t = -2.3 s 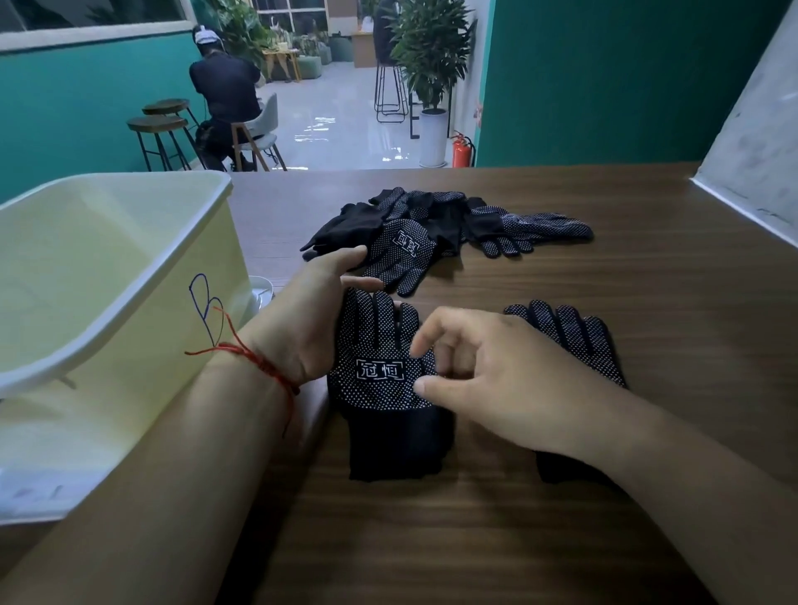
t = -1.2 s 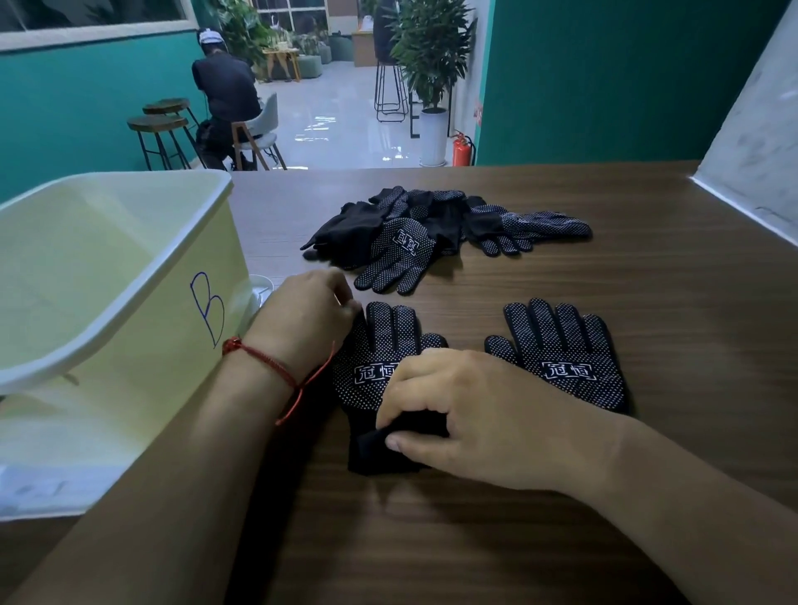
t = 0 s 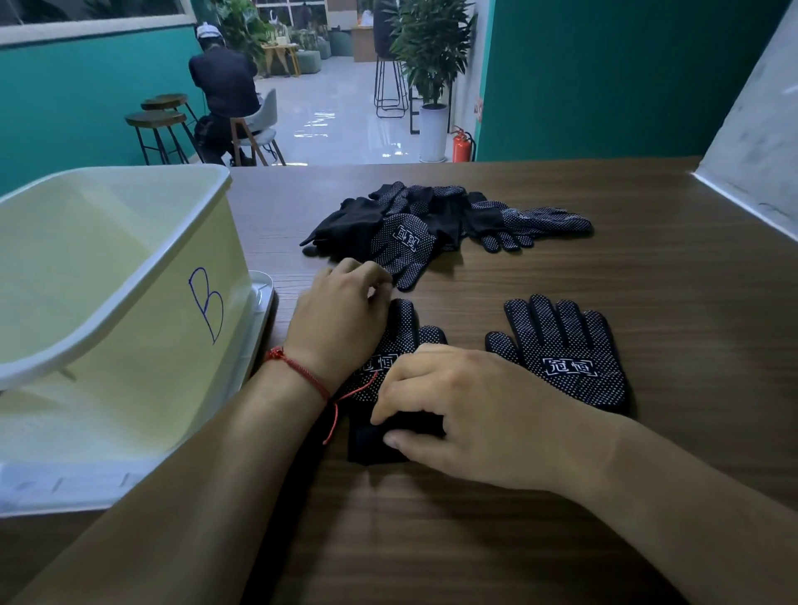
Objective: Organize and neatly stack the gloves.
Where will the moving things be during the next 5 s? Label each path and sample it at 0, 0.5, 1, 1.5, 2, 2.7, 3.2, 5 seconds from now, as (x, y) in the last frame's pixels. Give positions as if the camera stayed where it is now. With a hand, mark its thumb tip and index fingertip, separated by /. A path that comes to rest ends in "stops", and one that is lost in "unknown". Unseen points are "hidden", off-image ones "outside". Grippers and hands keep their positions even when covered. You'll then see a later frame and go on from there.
black glove with white grip dots: (380, 364) (381, 368) (407, 387) (388, 385) (388, 385) (388, 385) (388, 385) hidden
black glove with white grip dots: (403, 242) (403, 242) (403, 242) (403, 242) (403, 242) (440, 240) (450, 297) hidden
left hand: (392, 283)/(390, 285) (400, 294)/(399, 295) (417, 309)/(403, 296) (401, 309)/(391, 288) (414, 291)/(394, 273) (419, 234)/(421, 240) (424, 289)/(428, 282) unknown
right hand: (383, 434)/(372, 421) (384, 408)/(376, 404) (393, 422)/(412, 370) (469, 319)/(468, 311) (465, 321)/(469, 279) (469, 303)/(484, 257) (468, 291)/(472, 256) unknown

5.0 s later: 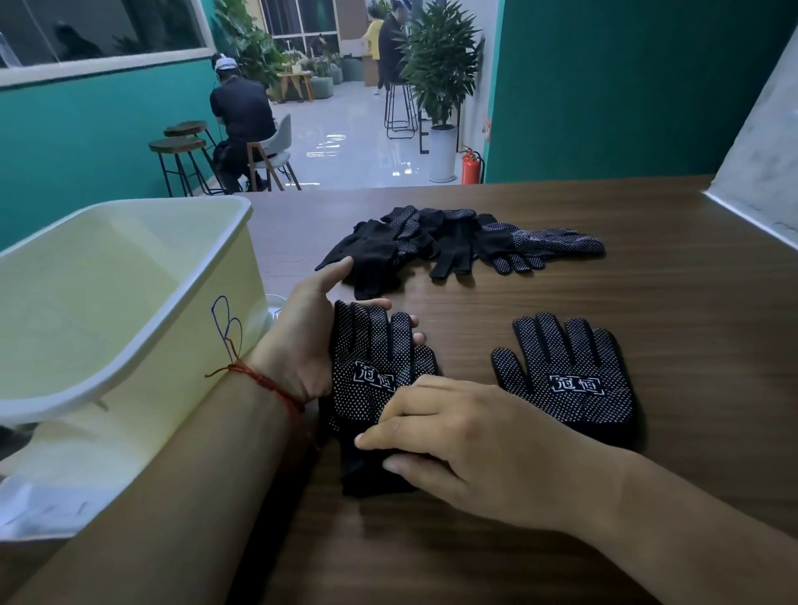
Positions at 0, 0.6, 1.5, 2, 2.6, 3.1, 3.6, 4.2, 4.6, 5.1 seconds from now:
black glove with white grip dots: hidden (368, 388) (388, 426) (394, 405) stops
black glove with white grip dots: (370, 256) (370, 256) (370, 256) (370, 256) (370, 256) (370, 249) (466, 327) (494, 282) (518, 262) (560, 358)

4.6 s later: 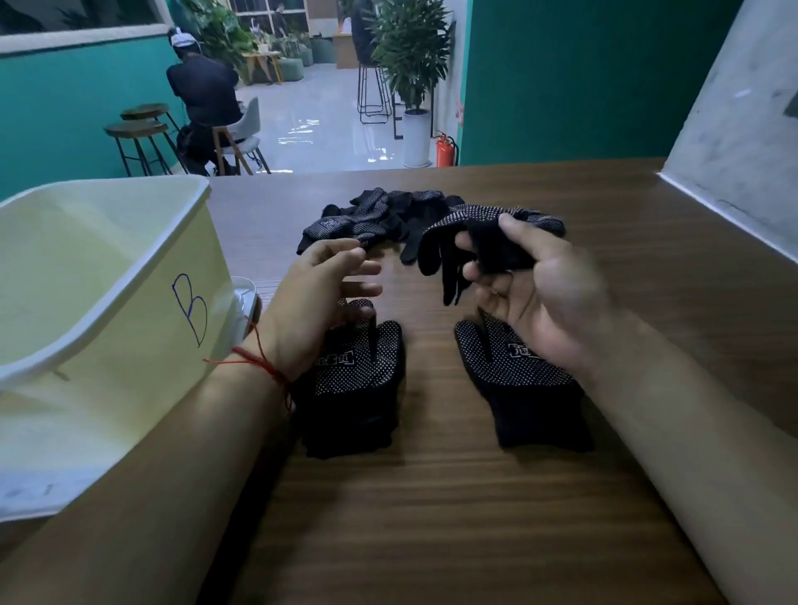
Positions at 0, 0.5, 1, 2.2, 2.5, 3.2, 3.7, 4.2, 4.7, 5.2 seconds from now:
black glove with white grip dots: (474, 234) (515, 326) (503, 304) (522, 317) (523, 316) (537, 311) (485, 324) (479, 320) (483, 317) (476, 322)
left hand: (359, 256)/(363, 249) (380, 274)/(384, 269) (483, 381)/(492, 354) (469, 378)/(487, 358) (465, 387)/(493, 359) (465, 385)/(488, 361) (368, 308)/(402, 310) (432, 343)/(453, 325) (445, 343)/(467, 301) (396, 302)/(391, 280)
right hand: (499, 222)/(465, 235) (535, 334)/(505, 336) (510, 306)/(487, 307) (494, 379)/(509, 349) (526, 357)/(521, 348) (499, 349)/(508, 353) (464, 315)/(486, 278) (475, 308)/(485, 275) (479, 310)/(484, 275) (467, 312)/(485, 278)

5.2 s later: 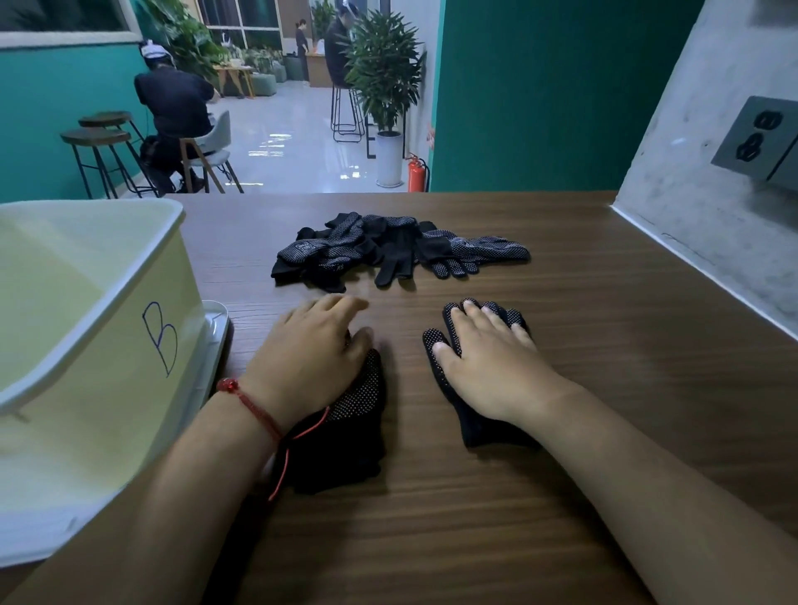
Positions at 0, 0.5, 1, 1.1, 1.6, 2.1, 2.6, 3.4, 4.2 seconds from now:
black glove with white grip dots: (397, 246) (397, 246) (410, 274) (407, 287) (382, 278) (364, 307) (335, 318) (327, 237) (298, 363)
left hand: (370, 329)/(365, 306) (369, 332)/(359, 302) (382, 332)/(344, 266) (392, 336)/(355, 265) (374, 289)/(392, 291) (312, 250)/(379, 276) (292, 260)/(361, 285) (262, 217)/(350, 290) (252, 257)/(333, 316)
right hand: (439, 337)/(455, 304) (400, 295)/(397, 276) (441, 248)/(421, 217) (451, 251)/(425, 220) (451, 255)/(426, 221) (434, 269)/(418, 230) (376, 326)/(353, 308) (341, 195)/(335, 197) (341, 391)/(314, 386)

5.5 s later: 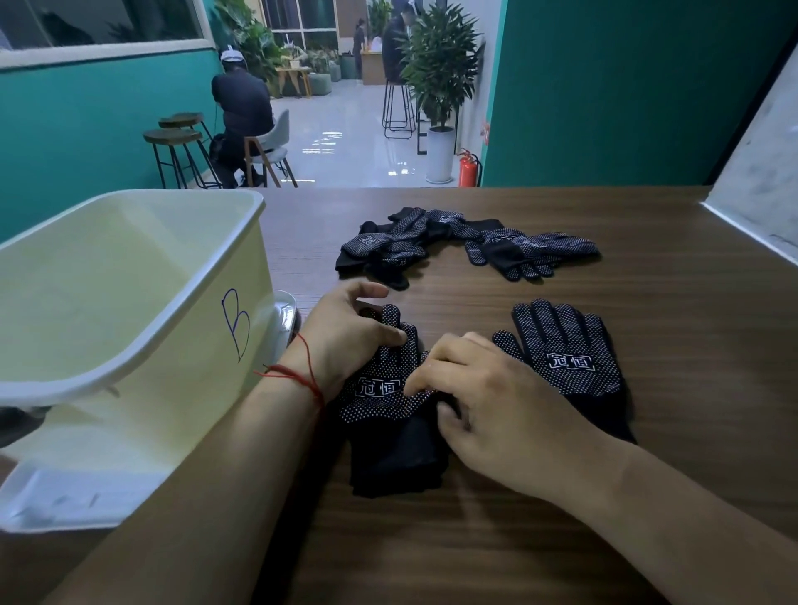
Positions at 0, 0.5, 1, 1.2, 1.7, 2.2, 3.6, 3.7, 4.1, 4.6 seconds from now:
black glove with white grip dots: (384, 389) (388, 390) (379, 392) (399, 410) (370, 397) (363, 396) (422, 401) (422, 400) (396, 382) (396, 382)
left hand: (413, 342)/(392, 296) (398, 334)/(387, 289) (374, 289)/(383, 279) (427, 333)/(423, 313) (368, 280)/(385, 282) (373, 270)/(387, 294) (420, 334)/(407, 318) (429, 335)/(410, 303) (430, 346)/(402, 296) (434, 347)/(394, 297)
right hand: (444, 406)/(409, 395) (445, 394)/(430, 385) (431, 374)/(419, 370) (418, 399)/(412, 366) (382, 470)/(381, 452) (367, 450)/(366, 441) (408, 405)/(421, 349) (407, 404)/(423, 356) (474, 331)/(480, 303) (492, 272)/(501, 275)

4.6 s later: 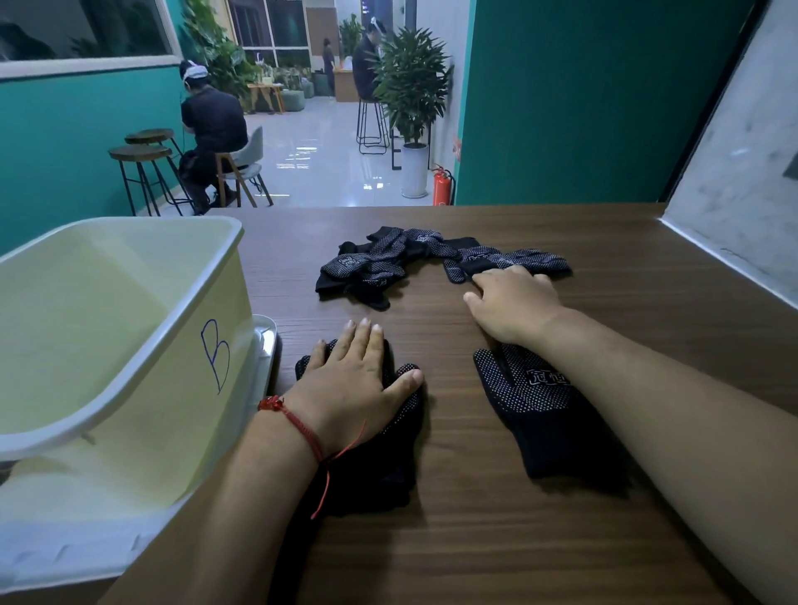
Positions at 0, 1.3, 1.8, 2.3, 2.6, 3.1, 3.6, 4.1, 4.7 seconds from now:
black glove with white grip dots: (521, 261) (361, 292) (359, 348) (362, 384) (360, 390) (357, 401) (357, 398) (357, 399) (374, 399)
left hand: (417, 368)/(376, 319) (328, 253)/(404, 285) (335, 298)/(378, 307) (336, 284)/(350, 308) (333, 286)/(344, 304) (327, 293)/(329, 286) (315, 350)/(309, 332) (333, 323)/(326, 318) (338, 354)/(352, 336)
right hand: (471, 291)/(479, 293) (382, 299)/(369, 285) (380, 394)/(364, 382) (378, 434)/(364, 426) (380, 453)/(367, 450) (386, 470)/(376, 469) (389, 472)/(381, 470) (385, 420)/(371, 415) (381, 421)/(380, 401)

